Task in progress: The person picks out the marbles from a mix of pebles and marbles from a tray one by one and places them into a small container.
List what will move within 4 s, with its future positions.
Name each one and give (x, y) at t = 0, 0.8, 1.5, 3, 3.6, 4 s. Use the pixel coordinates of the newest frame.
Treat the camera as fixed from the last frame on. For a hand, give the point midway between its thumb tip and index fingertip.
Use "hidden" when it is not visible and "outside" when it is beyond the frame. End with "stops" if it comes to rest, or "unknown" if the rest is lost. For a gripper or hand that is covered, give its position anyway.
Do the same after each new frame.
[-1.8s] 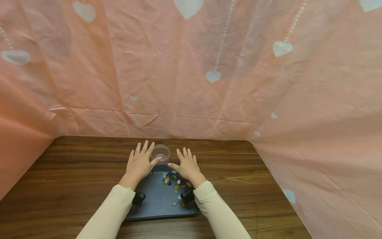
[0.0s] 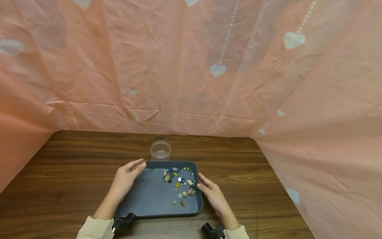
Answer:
green glass marble: (152, 170) (152, 170) (152, 170) (156, 170) (157, 170) (155, 162)
left hand: (149, 162) (152, 162) (155, 165) (161, 171) (161, 171) (158, 161)

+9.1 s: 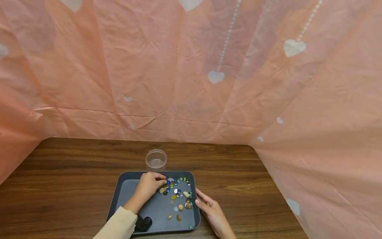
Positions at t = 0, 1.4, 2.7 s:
pale clear glass marble: (166, 180) (162, 167) (159, 156)
left hand: (170, 181) (164, 165) (162, 156)

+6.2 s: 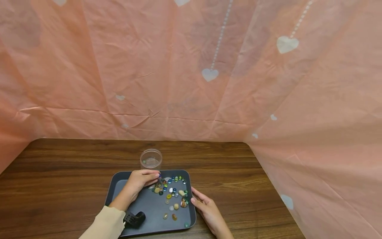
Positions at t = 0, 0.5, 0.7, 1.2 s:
blue glass marble: (160, 174) (158, 166) (154, 158) (152, 149)
left hand: (163, 174) (160, 165) (157, 158) (155, 148)

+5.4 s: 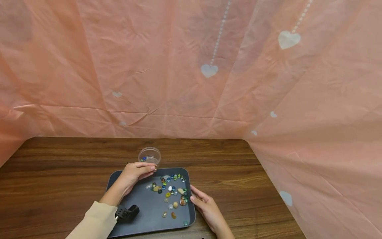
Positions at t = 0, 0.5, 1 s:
dark amber glass marble: (156, 167) (151, 156) (151, 153)
left hand: (159, 166) (155, 156) (155, 154)

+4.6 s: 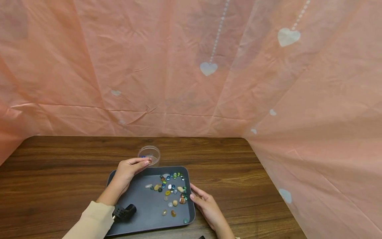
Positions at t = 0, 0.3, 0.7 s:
dark olive glass marble: (150, 160) (145, 153) (146, 148)
left hand: (153, 160) (147, 154) (148, 148)

